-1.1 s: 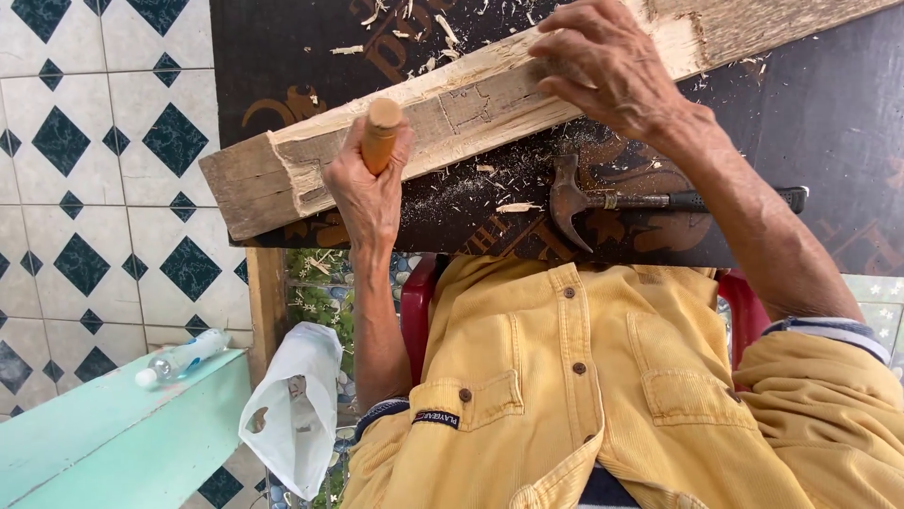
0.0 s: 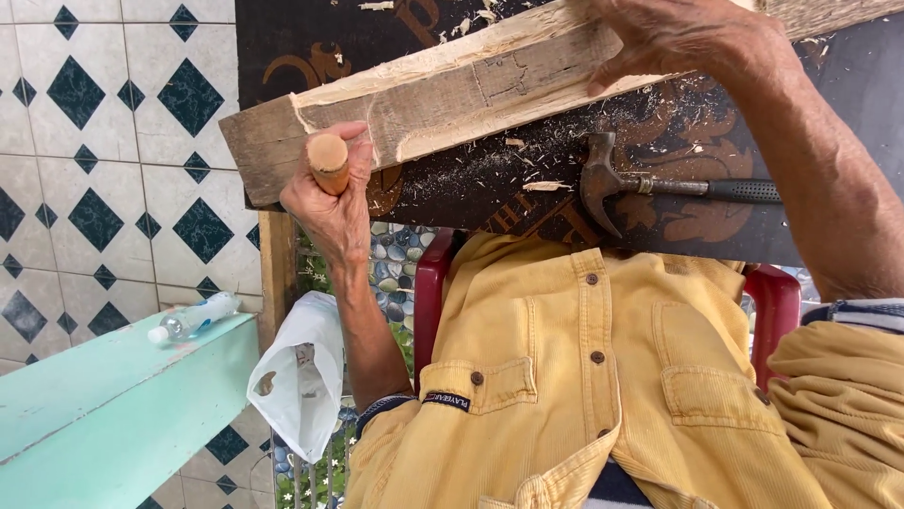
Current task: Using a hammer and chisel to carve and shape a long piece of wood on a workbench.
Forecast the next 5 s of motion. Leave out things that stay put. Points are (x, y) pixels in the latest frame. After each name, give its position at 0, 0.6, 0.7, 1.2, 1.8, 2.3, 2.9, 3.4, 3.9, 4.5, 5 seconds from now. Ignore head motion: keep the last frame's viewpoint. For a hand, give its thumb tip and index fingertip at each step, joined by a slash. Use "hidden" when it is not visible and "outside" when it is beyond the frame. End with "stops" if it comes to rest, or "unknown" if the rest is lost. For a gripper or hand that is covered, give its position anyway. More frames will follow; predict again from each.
long wooden plank: (579, 57) (593, 76) (598, 86) (597, 108) (591, 109) (587, 114) (589, 109) (685, 70) (691, 69) (677, 73) (677, 73)
chisel with orange wooden handle: (331, 167) (319, 227) (318, 227) (307, 230) (365, 205) (430, 194) (454, 188) (468, 190) (481, 169) (482, 174) (475, 170)
left hand: (367, 142)/(362, 137) (361, 185)/(358, 181) (358, 185)/(357, 179) (352, 197)/(350, 186) (403, 218)/(384, 170) (482, 200)/(455, 163) (511, 188)/(483, 160) (532, 178)/(499, 164) (525, 158)/(511, 154) (525, 171)/(512, 171) (524, 167)/(509, 165)
right hand: (592, 92)/(579, 14) (607, 101)/(597, 10) (601, 95)/(602, 28) (605, 105)/(604, 75) (605, 104)/(600, 86) (610, 98)/(597, 86) (632, 95)/(595, 78) (612, 110)/(591, 80) (598, 125)/(594, 82) (651, 161)/(659, 123) (680, 198)/(698, 159)

